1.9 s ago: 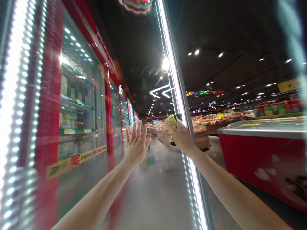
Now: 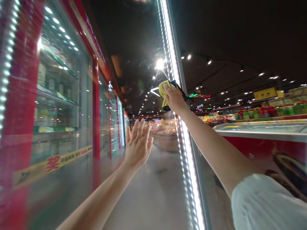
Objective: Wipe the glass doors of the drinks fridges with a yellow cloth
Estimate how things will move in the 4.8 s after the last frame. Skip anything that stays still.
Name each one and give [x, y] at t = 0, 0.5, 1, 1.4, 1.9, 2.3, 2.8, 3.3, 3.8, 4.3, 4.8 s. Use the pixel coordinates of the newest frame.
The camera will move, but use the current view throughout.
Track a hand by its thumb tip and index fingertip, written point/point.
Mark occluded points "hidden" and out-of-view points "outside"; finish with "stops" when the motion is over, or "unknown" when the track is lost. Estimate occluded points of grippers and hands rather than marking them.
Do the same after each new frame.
yellow and black cloth: [169, 93] [177, 152] [171, 145] [158, 143] [151, 146] [141, 141] [132, 145] [113, 153] [106, 157] [92, 157] [68, 164]
left hand: [150, 139]/[151, 123] [144, 145]/[145, 129] [133, 152]/[134, 135] [128, 156]/[126, 140] [120, 163]/[118, 147] [108, 168]/[105, 152] [86, 180]/[79, 162] [63, 194]/[54, 174] [40, 210]/[26, 189] [22, 222]/[9, 198] outside
right hand: [167, 94]/[165, 84] [174, 155]/[171, 141] [167, 148]/[162, 139] [159, 148]/[154, 138] [149, 151]/[141, 143] [136, 149]/[130, 137] [126, 154]/[119, 141] [107, 164]/[98, 151] [99, 168]/[88, 156] [79, 171]/[70, 157] [52, 182]/[40, 169]

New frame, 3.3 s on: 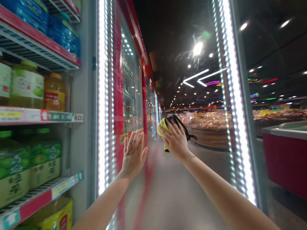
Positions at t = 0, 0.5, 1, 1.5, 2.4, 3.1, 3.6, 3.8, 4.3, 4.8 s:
yellow and black cloth: [170, 129] [166, 131] [158, 129] [146, 131] [128, 131] [119, 140] [112, 102] [111, 111] [112, 153] [118, 143]
left hand: [145, 148]/[143, 134] [137, 152]/[134, 139] [131, 156]/[128, 141] [123, 160]/[119, 145] [103, 171]/[100, 156] [103, 170]/[99, 155] [105, 155]/[105, 141] [105, 157]/[105, 142] [95, 179]/[90, 164] [93, 186]/[91, 168]
right hand: [167, 136]/[161, 126] [162, 138]/[156, 129] [152, 136]/[147, 127] [140, 140]/[134, 131] [123, 142]/[115, 137] [113, 149]/[105, 146] [104, 107]/[97, 99] [107, 120]/[95, 112] [109, 167]/[93, 165] [114, 157]/[102, 151]

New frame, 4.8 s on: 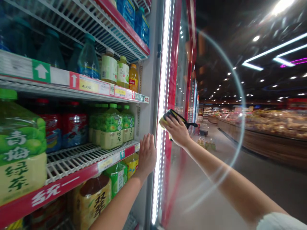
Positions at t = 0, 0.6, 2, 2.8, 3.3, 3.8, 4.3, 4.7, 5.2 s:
yellow and black cloth: [172, 121] [180, 138] [245, 144] [259, 161] [274, 160] [289, 159] outside outside [277, 177]
left hand: [154, 148]/[153, 135] [162, 149]/[162, 136] [205, 153]/[211, 140] [225, 160]/[235, 147] [234, 164]/[244, 150] [240, 164]/[255, 152] [246, 165]/[260, 152] unknown
right hand: [168, 131]/[160, 125] [178, 150]/[171, 143] [235, 154]/[229, 142] [254, 167]/[246, 153] [266, 167]/[262, 152] [279, 166]/[277, 150] [296, 144]/[303, 129] [294, 182]/[301, 168] [269, 183]/[267, 168]

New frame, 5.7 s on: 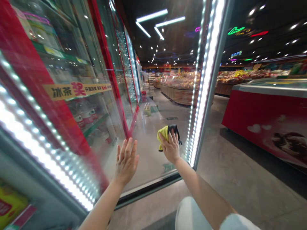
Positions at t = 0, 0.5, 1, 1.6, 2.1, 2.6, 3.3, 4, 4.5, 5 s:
yellow and black cloth: [168, 135] [156, 136] [146, 138] [135, 150] [117, 153] [107, 158] [74, 149] [20, 125] [70, 180] [83, 166]
left hand: [136, 155]/[136, 143] [126, 162]/[124, 151] [117, 168]/[112, 157] [106, 173]/[100, 162] [95, 181]/[84, 169] [80, 193]/[66, 181] [62, 209]/[45, 196] [52, 207]/[32, 194] [55, 225]/[41, 211] [70, 220]/[52, 212]
right hand: [165, 141]/[161, 132] [152, 142]/[149, 132] [142, 146]/[137, 137] [132, 158]/[121, 152] [116, 164]/[101, 159] [106, 168]/[87, 165] [66, 171]/[54, 170] [15, 149]/outside [71, 194]/[45, 200] [76, 186]/[66, 186]

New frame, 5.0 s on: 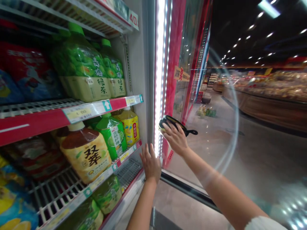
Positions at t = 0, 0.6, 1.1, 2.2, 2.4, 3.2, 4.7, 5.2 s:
yellow and black cloth: [171, 127] [184, 136] [192, 143] [267, 155] [249, 167] [280, 166] [298, 159] outside
left hand: [154, 157]/[151, 145] [164, 154]/[162, 144] [173, 139]/[170, 129] [212, 152]/[219, 145] [216, 154]/[222, 146] [241, 164]/[255, 157] [248, 168]/[262, 160] [248, 168]/[265, 162]
right hand: [165, 138]/[161, 134] [181, 147]/[173, 140] [189, 152]/[183, 145] [246, 156]/[257, 148] [237, 165]/[240, 157] [265, 163]/[276, 155] [294, 167]/[289, 152] [303, 169]/[299, 156]

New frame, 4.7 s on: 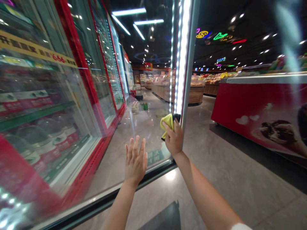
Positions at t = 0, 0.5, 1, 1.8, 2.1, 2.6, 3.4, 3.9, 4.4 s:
yellow and black cloth: [169, 125] [180, 127] [184, 81] [162, 154] [158, 142] [156, 137] [149, 154] [129, 158] [121, 151]
left hand: [144, 153]/[144, 140] [144, 153]/[144, 141] [142, 153]/[140, 141] [135, 163]/[135, 152] [129, 163]/[128, 153] [121, 165]/[119, 155] [104, 174]/[99, 163] [96, 179]/[89, 167] [87, 183]/[77, 170]
right hand: [170, 132]/[164, 122] [175, 130]/[170, 122] [175, 89]/[174, 72] [159, 155]/[160, 145] [152, 148]/[156, 138] [149, 142]/[152, 131] [145, 160]/[137, 155] [128, 166]/[116, 163] [120, 159]/[111, 150]

